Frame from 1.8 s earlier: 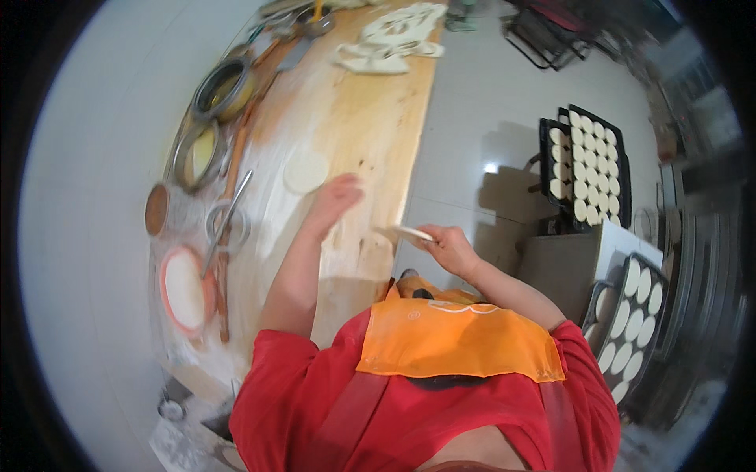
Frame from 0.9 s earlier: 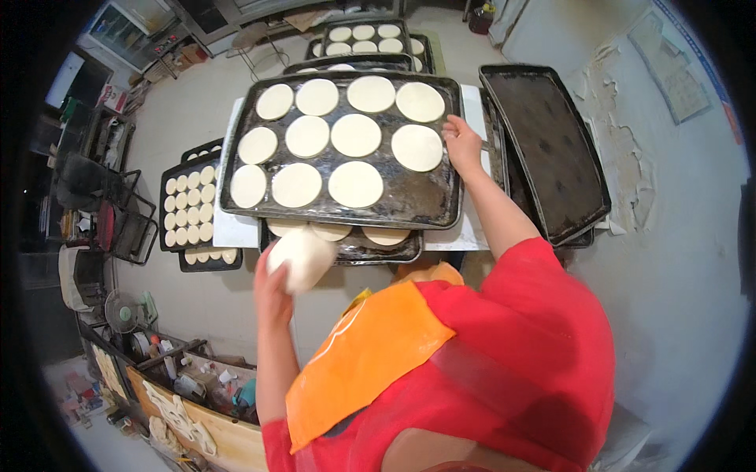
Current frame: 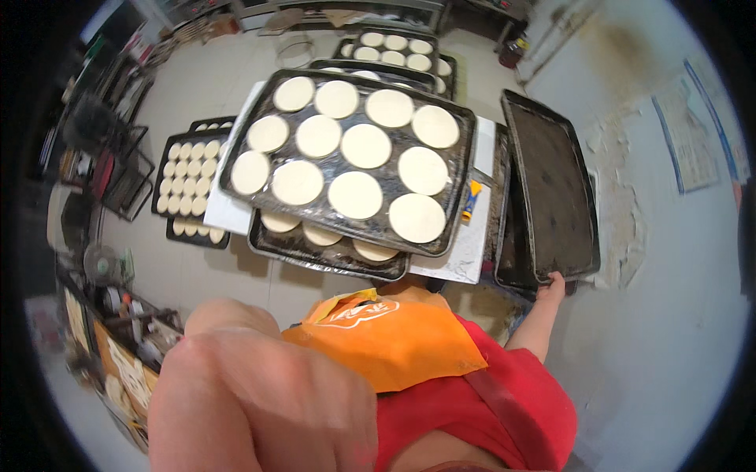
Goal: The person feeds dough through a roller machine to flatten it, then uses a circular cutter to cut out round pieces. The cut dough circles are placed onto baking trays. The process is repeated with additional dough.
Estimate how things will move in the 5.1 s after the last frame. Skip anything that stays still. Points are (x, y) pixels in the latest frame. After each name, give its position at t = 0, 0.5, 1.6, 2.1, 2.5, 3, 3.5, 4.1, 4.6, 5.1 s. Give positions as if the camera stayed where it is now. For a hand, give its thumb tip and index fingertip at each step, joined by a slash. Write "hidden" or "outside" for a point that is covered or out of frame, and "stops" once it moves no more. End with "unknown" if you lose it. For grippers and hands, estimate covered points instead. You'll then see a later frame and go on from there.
empty black baking tray: (553, 189) (456, 176) hidden hidden hidden (384, 199) (384, 199) hidden hidden hidden
dough scraps with cut-out holes: (132, 378) (132, 378) (132, 378) (144, 386) (164, 402) outside hidden hidden hidden hidden
left hand: outside outside (157, 400)/(153, 405) (182, 396)/(176, 408) (214, 415)/(216, 420) (323, 375)/(333, 371) (385, 367)/(389, 356) (463, 317)/(458, 299) (446, 323)/(459, 314) (446, 323)/(460, 316)
right hand: (549, 269)/(551, 265) (462, 277)/(465, 261) (153, 349)/(145, 338) (162, 400)/(151, 398) (181, 413)/(182, 415) outside unknown

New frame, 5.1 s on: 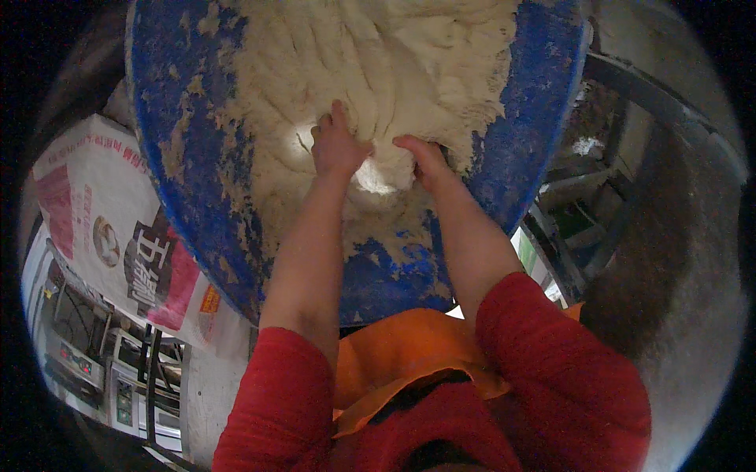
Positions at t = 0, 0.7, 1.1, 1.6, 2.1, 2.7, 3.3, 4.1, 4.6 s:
large piece of dough: hidden hidden (366, 179) (362, 206) (366, 204) (416, 328) (494, 428) (592, 440) (595, 413)
left hand: (368, 150)/(334, 108) (360, 170)/(336, 132) (352, 164)/(344, 149) (353, 209)/(329, 189) (345, 188)/(342, 182) (386, 334)/(383, 309) outside/(404, 452) (570, 450)/(601, 437) (595, 409)/(622, 391)
right hand: (396, 140)/(395, 139) (376, 158)/(394, 155) (374, 140)/(371, 144) (367, 182)/(382, 174) (364, 169)/(359, 177) (411, 294)/(393, 301) (490, 446)/(502, 417) (581, 445)/(591, 437) (594, 419)/(601, 413)

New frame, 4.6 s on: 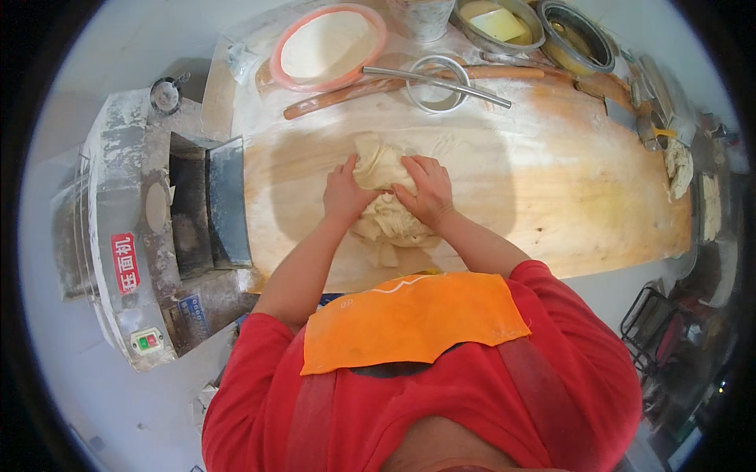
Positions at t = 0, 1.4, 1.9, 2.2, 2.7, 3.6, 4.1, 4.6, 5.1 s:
large piece of dough: (386, 192) (92, 214) (89, 216) (89, 217) (87, 212) (225, 198) (244, 204) (272, 209) (245, 205)
left hand: (386, 192)/(353, 158) (98, 225)/(79, 220) (95, 227)/(83, 211) (94, 225)/(83, 214) (90, 224)/(84, 212) (72, 265)/(64, 255) (301, 238)/(271, 214) (367, 225)/(363, 213) (287, 235)/(251, 226)
right hand: (397, 188)/(406, 162) (156, 360)/(145, 364) (164, 341)/(152, 343) (163, 344)/(150, 346) (214, 188)/(222, 181) (236, 190)/(243, 185) (308, 192)/(310, 185) (381, 177)/(381, 163) (282, 180)/(278, 156)

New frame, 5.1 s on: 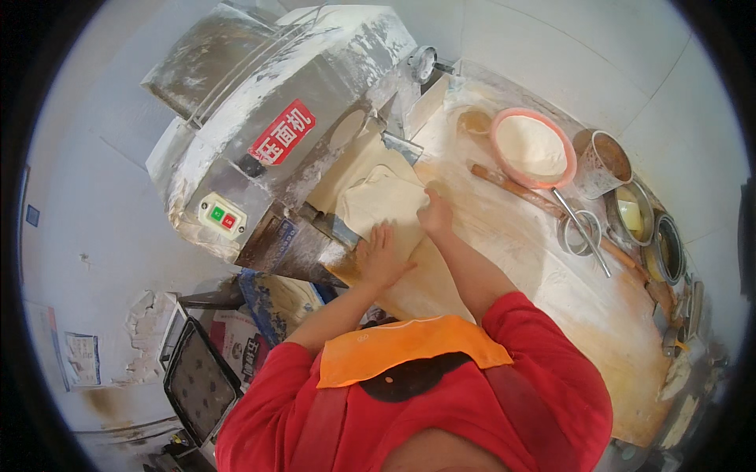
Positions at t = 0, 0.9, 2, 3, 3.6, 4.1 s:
large piece of dough: (378, 201) (393, 207) (396, 214) (485, 247) (474, 270) (474, 270)
sliding metal tray of the dough roller: (402, 147) (402, 147) (402, 147) (402, 147) (409, 185) (370, 183)
left hand: (403, 254)/(381, 223) (385, 233)/(365, 211) (407, 266)/(395, 233) (455, 258)/(436, 237) (402, 237)/(402, 216) (430, 268)/(420, 264)
right hand: (420, 209)/(432, 190) (440, 199)/(463, 185) (439, 208)/(459, 195) (525, 265)/(541, 265) (512, 167)/(515, 165) (520, 237)/(522, 230)

